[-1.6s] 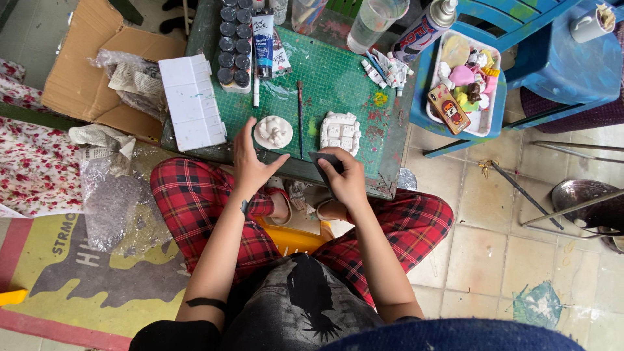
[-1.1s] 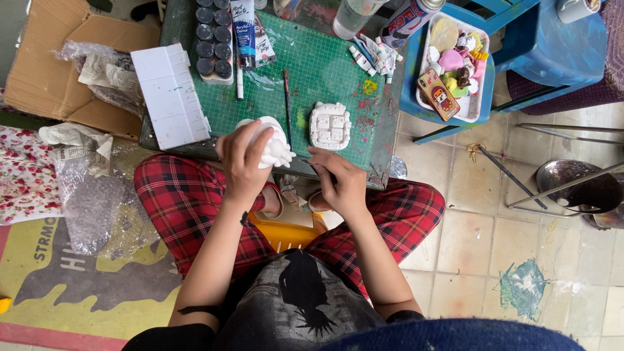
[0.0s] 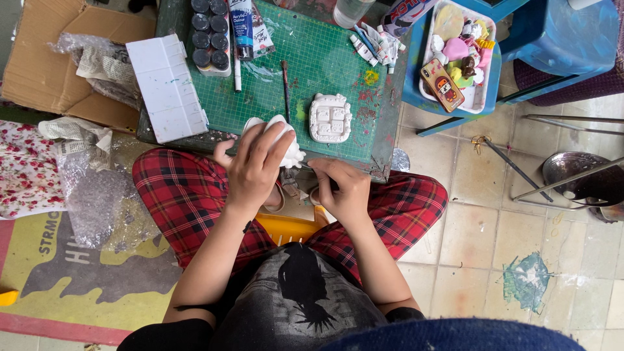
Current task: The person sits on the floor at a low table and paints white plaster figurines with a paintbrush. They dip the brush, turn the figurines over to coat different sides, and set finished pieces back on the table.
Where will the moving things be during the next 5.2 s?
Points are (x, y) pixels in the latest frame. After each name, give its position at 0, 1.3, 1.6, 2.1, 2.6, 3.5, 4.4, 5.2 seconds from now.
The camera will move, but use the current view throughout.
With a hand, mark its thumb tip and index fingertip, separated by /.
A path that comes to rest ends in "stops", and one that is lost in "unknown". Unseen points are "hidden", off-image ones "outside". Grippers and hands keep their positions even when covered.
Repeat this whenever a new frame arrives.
round white plaster figurine: (279, 143) (283, 138) (281, 139) (278, 145) (300, 185) (298, 165) (314, 193) (313, 193)
dark gray sandpaper disc: (327, 178) (327, 174) (330, 175) (358, 187) (338, 195) (326, 194) (348, 199) (346, 202)
left hand: (283, 143)/(291, 132) (284, 143)/(296, 128) (282, 147)/(288, 126) (295, 170)/(263, 125) (287, 207)/(311, 151) (307, 180)/(303, 141) (327, 213)/(329, 164) (320, 210)/(324, 167)
right hand: (318, 167)/(312, 162) (317, 164)/(314, 158) (320, 167)/(319, 161) (360, 171)/(364, 164) (346, 172)/(338, 159) (330, 176)/(331, 166) (355, 196)/(352, 197) (354, 199)/(352, 199)

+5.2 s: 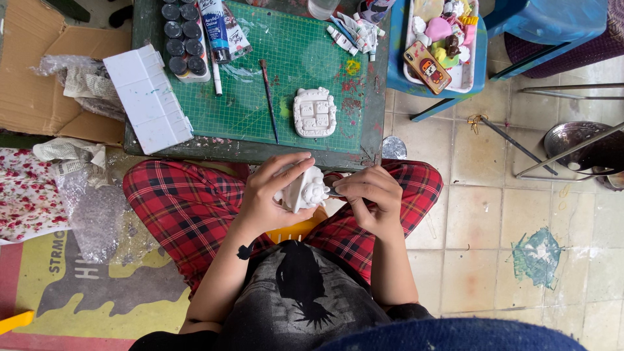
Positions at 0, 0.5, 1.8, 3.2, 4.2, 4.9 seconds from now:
round white plaster figurine: (303, 188) (300, 185) (289, 186) (287, 182) (291, 179) (293, 181)
dark gray sandpaper disc: (337, 194) (336, 190) (335, 178) (326, 188) (323, 178) (326, 179)
left hand: (313, 204)/(311, 161) (306, 200)/(310, 164) (299, 200)/(296, 162) (296, 199)/(295, 160) (306, 194)/(292, 151) (309, 196)/(296, 153)
right hand: (346, 190)/(342, 190) (343, 183)/(340, 185) (345, 172)/(340, 175) (330, 182)/(327, 184) (332, 173)/(328, 177) (336, 175)/(332, 180)

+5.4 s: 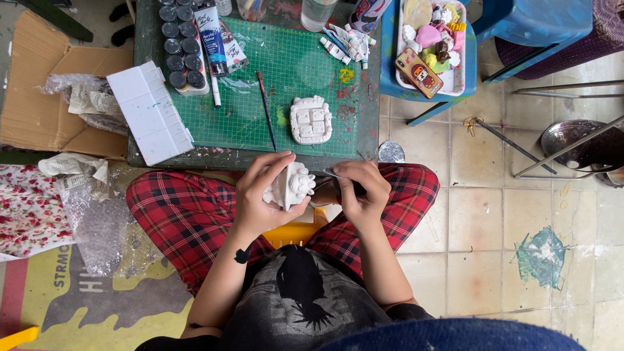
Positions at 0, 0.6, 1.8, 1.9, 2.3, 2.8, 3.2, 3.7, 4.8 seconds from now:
dark gray sandpaper disc: (340, 179) (325, 183) (327, 186) (326, 187) (348, 173) (316, 191) (312, 195) (314, 192) (323, 191)
left hand: (305, 197)/(292, 156) (304, 194)/(294, 157) (301, 197)/(296, 163) (301, 201)/(294, 167) (298, 202)/(288, 155) (291, 213)/(294, 158) (293, 216)/(297, 162) (291, 212)/(293, 157) (302, 210)/(296, 162)
right hand: (340, 171)/(338, 171) (331, 178)/(330, 181) (333, 184)/(330, 184) (334, 183)/(330, 184) (335, 166)/(335, 163) (314, 193)/(320, 187) (311, 197)/(316, 192) (313, 194)/(320, 189) (324, 192)/(332, 189)

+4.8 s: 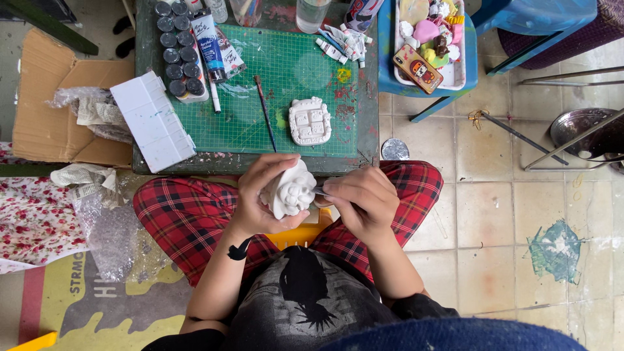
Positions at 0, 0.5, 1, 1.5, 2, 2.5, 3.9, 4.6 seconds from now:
round white plaster figurine: (290, 189) (292, 187) (289, 188) (289, 186) (295, 182) (290, 181) (283, 187) (263, 184)
dark gray sandpaper disc: (323, 191) (320, 190) (352, 181) (327, 192) (343, 188) (326, 190) (328, 184) (348, 181)
left hand: (304, 211)/(296, 163) (307, 212)/(297, 157) (300, 205)/(292, 169) (294, 194)/(301, 178) (304, 190)/(294, 161) (305, 190)/(287, 160) (298, 202)/(282, 164) (268, 208)/(257, 149)
right hand: (325, 192)/(332, 189) (323, 187)/(325, 186) (346, 171)/(349, 169) (330, 192)/(332, 189) (349, 185)/(352, 185) (330, 188)/(333, 185) (332, 182)/(334, 180) (342, 175)/(346, 172)

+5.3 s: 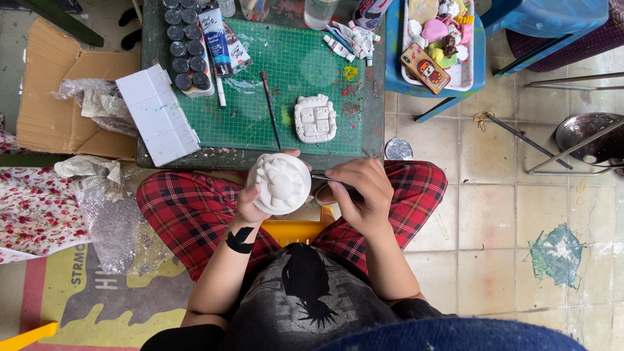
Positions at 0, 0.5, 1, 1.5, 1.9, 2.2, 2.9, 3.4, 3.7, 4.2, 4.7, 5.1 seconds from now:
round white plaster figurine: (280, 183) (279, 184) (271, 176) (275, 189) (282, 181) (285, 174) (286, 182) (283, 183) (280, 184) (289, 180) (284, 170) (249, 165)
dark gray sandpaper disc: (336, 182) (313, 213) (327, 197) (333, 194) (334, 192) (343, 184) (339, 180) (338, 178) (336, 181) (317, 185) (318, 175) (351, 139)
left hand: (256, 187)/(289, 153) (259, 189)/(295, 153) (245, 177)/(272, 147) (244, 190)/(285, 167) (257, 182)/(296, 156) (264, 176)/(294, 146) (271, 195)/(299, 155) (264, 193)/(297, 158) (257, 191)/(292, 156) (289, 201)/(299, 155) (300, 189)/(286, 144) (268, 177)/(244, 140)
right hand: (330, 179)/(333, 175) (314, 218)/(316, 213) (327, 199)/(329, 197) (325, 186)/(328, 180) (328, 180)/(330, 173) (339, 169)/(340, 163) (327, 175)/(331, 171) (324, 172)/(327, 169) (322, 175)/(325, 171) (316, 184)/(317, 180) (322, 176)/(323, 172) (359, 115)/(357, 107)

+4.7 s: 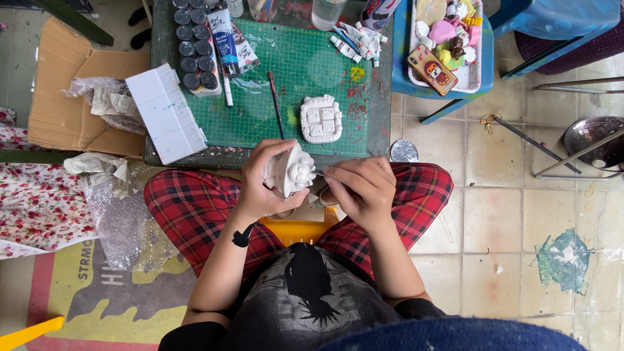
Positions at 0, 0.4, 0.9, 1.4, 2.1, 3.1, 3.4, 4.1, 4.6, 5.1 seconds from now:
round white plaster figurine: (291, 170) (255, 164) (265, 176) (277, 176) (279, 175) (246, 166) (260, 170) (270, 169) (274, 160) (273, 158)
dark gray sandpaper disc: (325, 175) (358, 140) (394, 140) (387, 137) (372, 133) hidden hidden hidden hidden hidden
thin paintbrush: (278, 110) (278, 110) (278, 110) (278, 110) (278, 110) (327, 130) (351, 147) (355, 163) (359, 162) (367, 150)
left hand: (306, 190)/(293, 144) (274, 177)/(251, 140) (275, 187)/(261, 157) (287, 188)/(277, 156) (291, 189)/(280, 156) (264, 175)/(235, 144) (279, 182)/(252, 148) (286, 179)/(261, 148) (278, 166)/(268, 145) (278, 166)/(274, 151)
right hand: (328, 176)/(329, 172) (365, 116)/(364, 108) (408, 118)/(411, 120) (409, 129)/(412, 122) (369, 132)/(377, 119) (368, 136)/(351, 134) (374, 147)/(362, 146) (379, 158)/(365, 159) (383, 158)/(369, 159) (387, 148)/(374, 148)

